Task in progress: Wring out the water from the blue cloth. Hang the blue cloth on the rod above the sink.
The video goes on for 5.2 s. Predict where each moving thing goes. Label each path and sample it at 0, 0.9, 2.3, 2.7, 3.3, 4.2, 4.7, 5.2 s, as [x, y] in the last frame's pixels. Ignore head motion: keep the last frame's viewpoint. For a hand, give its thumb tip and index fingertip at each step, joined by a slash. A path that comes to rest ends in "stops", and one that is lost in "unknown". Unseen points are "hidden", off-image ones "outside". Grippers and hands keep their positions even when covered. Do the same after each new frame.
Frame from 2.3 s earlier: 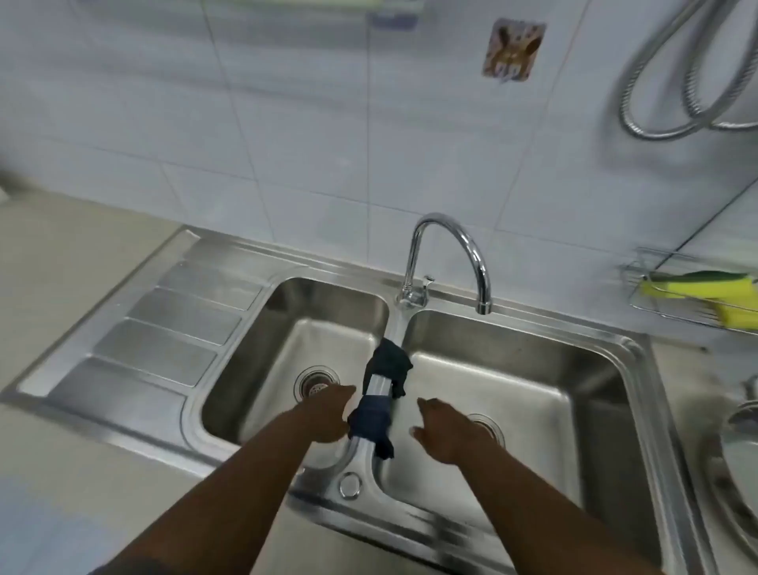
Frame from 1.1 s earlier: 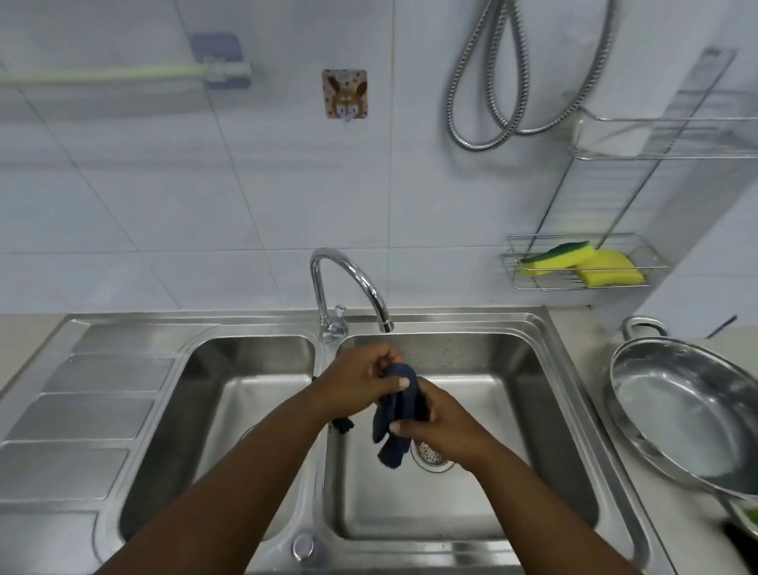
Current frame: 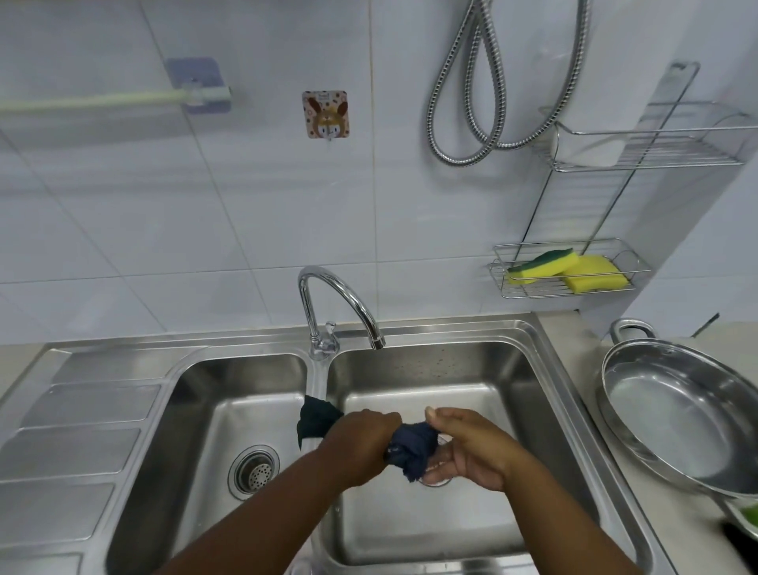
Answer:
blue cloth: [411, 448] [410, 476] hidden [418, 489] [391, 459] [186, 448] [149, 448] [116, 428]
left hand: [397, 443]/[394, 432] [410, 511]/[398, 503] [422, 523]/[413, 519] [428, 521]/[424, 511] [371, 447]/[376, 445] [149, 427]/[144, 426] [85, 375]/[94, 366] [108, 350]/[113, 351]
right hand: [417, 418]/[414, 437] [418, 506]/[422, 482] [433, 503]/[418, 477] [423, 495]/[410, 461] [410, 444]/[409, 453] [292, 395]/[275, 398] [202, 370]/[218, 377] [138, 405]/[159, 379]

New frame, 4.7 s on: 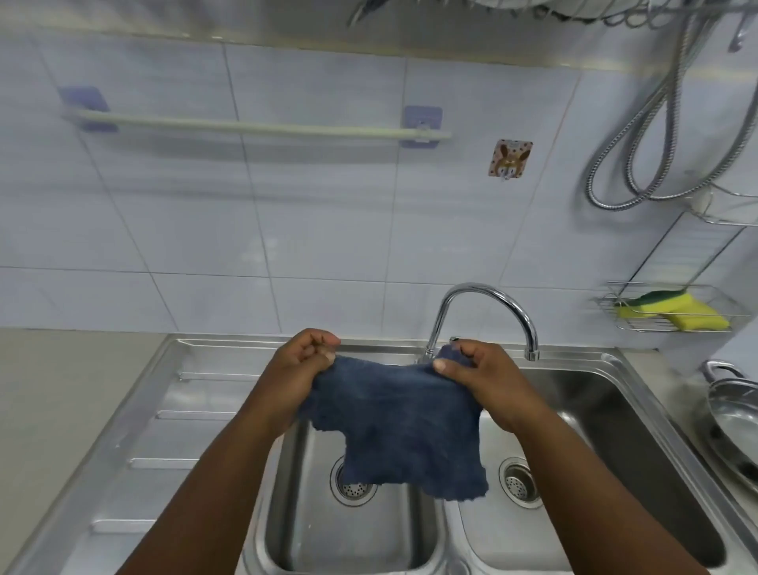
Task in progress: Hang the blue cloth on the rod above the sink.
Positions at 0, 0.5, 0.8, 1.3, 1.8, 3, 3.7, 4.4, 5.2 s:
blue cloth: [403, 421] [407, 403] [351, 384] [353, 446] [275, 278] [220, 191] [220, 186] [206, 183] [190, 168]
left hand: [327, 355]/[339, 347] [373, 332]/[376, 334] [296, 301]/[300, 300] [270, 422]/[270, 422] [156, 222]/[154, 228] [109, 93]/[102, 94] [121, 102]/[121, 127] [84, 126]/[85, 111] [312, 292]/[297, 271]
right hand: [434, 359]/[439, 368] [404, 382]/[412, 362] [415, 390]/[434, 391] [417, 420]/[419, 431] [349, 219]/[348, 230] [212, 103]/[238, 96] [220, 126]/[239, 125] [244, 126]/[247, 132] [416, 274]/[425, 255]

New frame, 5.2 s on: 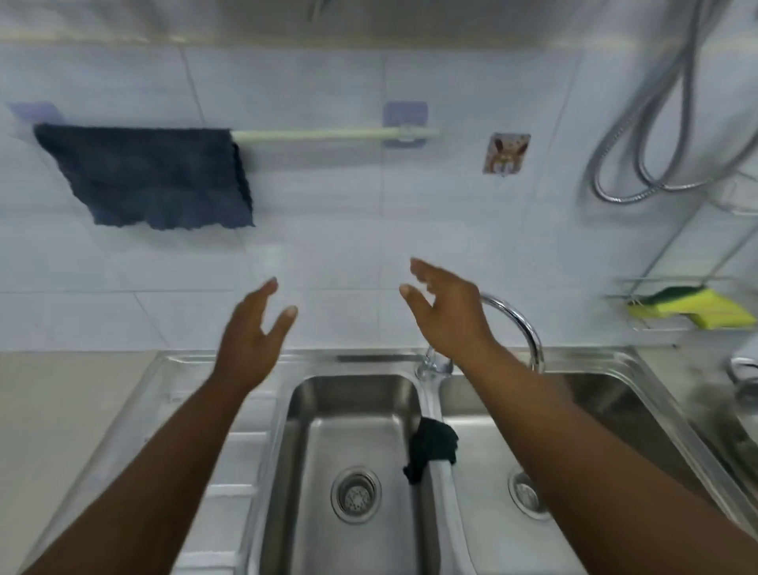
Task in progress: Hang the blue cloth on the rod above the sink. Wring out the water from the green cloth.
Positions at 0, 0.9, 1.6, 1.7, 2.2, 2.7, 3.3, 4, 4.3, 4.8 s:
dark green cloth: [431, 445] [440, 445] [500, 411] [520, 408] [573, 431] [576, 433] [580, 442] [566, 470] [559, 490] [582, 495]
left hand: [292, 312]/[277, 288] [427, 456]/[434, 426] [489, 417]/[486, 409] [504, 415]/[502, 406] [575, 440]/[561, 396] [571, 417]/[561, 401] [608, 493]/[594, 436] [535, 471]/[538, 458] [555, 520]/[545, 513] [549, 493]/[572, 467]
right hand: [403, 288]/[414, 266] [461, 456]/[452, 444] [519, 424]/[518, 415] [533, 420]/[531, 405] [568, 447]/[560, 409] [567, 452]/[561, 444] [582, 453]/[570, 428] [577, 507]/[578, 501] [566, 504]/[560, 484] [574, 489]/[581, 509]

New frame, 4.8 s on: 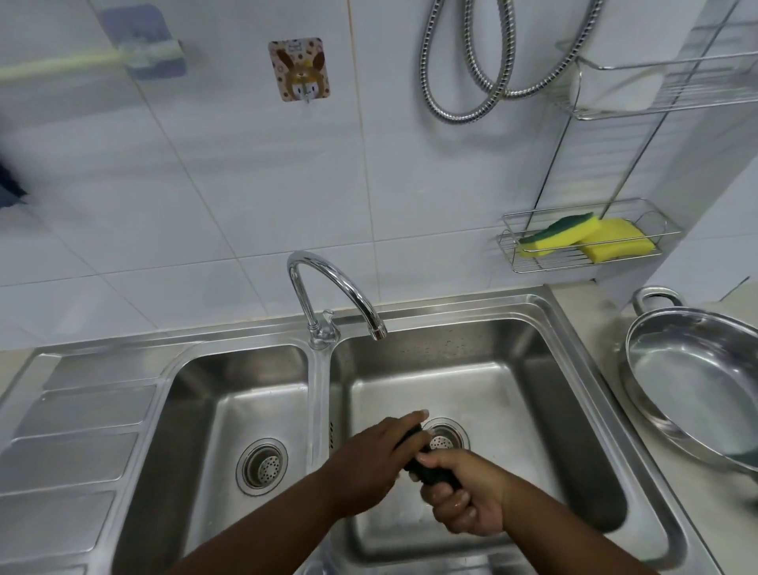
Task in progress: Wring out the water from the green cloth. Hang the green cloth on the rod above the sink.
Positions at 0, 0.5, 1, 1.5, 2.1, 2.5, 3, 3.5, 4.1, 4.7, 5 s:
dark green cloth: [425, 465] [421, 457] [408, 478] [415, 475] [411, 490] [405, 485] [405, 466] [372, 468] [249, 434] [140, 489] [160, 473]
left hand: [399, 463]/[426, 433] [407, 464]/[397, 471] [414, 517]/[410, 504] [408, 459]/[413, 440] [411, 515]/[405, 515] [413, 526]/[408, 518] [398, 474]/[393, 459] [354, 474]/[360, 454] [163, 422]/[158, 402] [92, 420]/[94, 427] [99, 440]/[120, 432]
right hand: [413, 460]/[417, 481] [426, 465]/[430, 469] [419, 485]/[407, 453] [399, 487]/[408, 500] [417, 484]/[408, 448] [432, 506]/[413, 461] [393, 496]/[404, 459] [391, 453]/[384, 447] [372, 435]/[363, 421] [148, 437]/[137, 435] [191, 440]/[192, 423]

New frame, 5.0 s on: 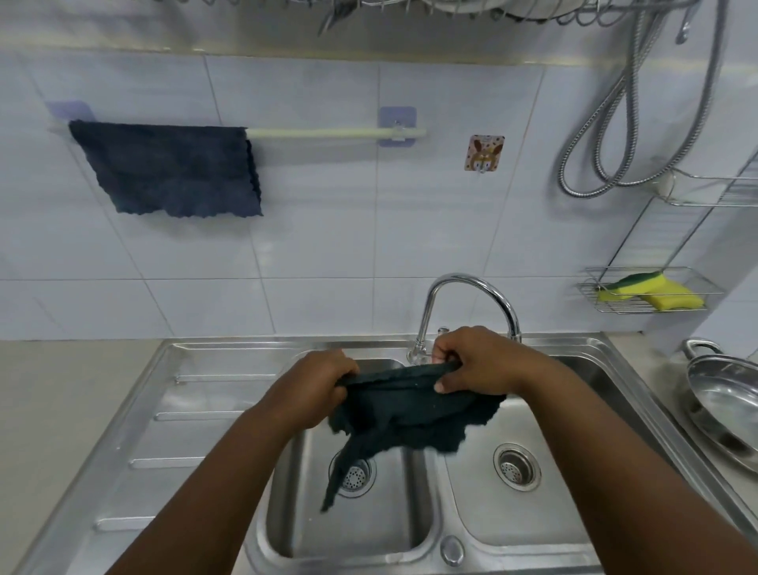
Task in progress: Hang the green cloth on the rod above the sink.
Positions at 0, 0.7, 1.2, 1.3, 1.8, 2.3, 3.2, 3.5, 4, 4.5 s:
dark green cloth: [403, 410] [380, 400] [353, 349] [362, 416] [358, 358] [329, 271] [302, 178] stops
left hand: [343, 387]/[357, 383] [299, 383]/[303, 387] [295, 388]/[295, 400] [283, 405]/[290, 410] [271, 350]/[276, 337] [231, 202]/[228, 195] [236, 108]/[217, 107] [243, 111]/[242, 130] [248, 114]/[236, 134] [243, 121]/[242, 134]
right hand: [435, 385]/[441, 371] [458, 356]/[447, 355] [439, 391]/[439, 386] [441, 411]/[445, 409] [445, 333]/[440, 329] [422, 200]/[425, 197] [351, 126]/[359, 100] [359, 122]/[369, 96] [355, 98]/[362, 101] [338, 147]/[347, 123]

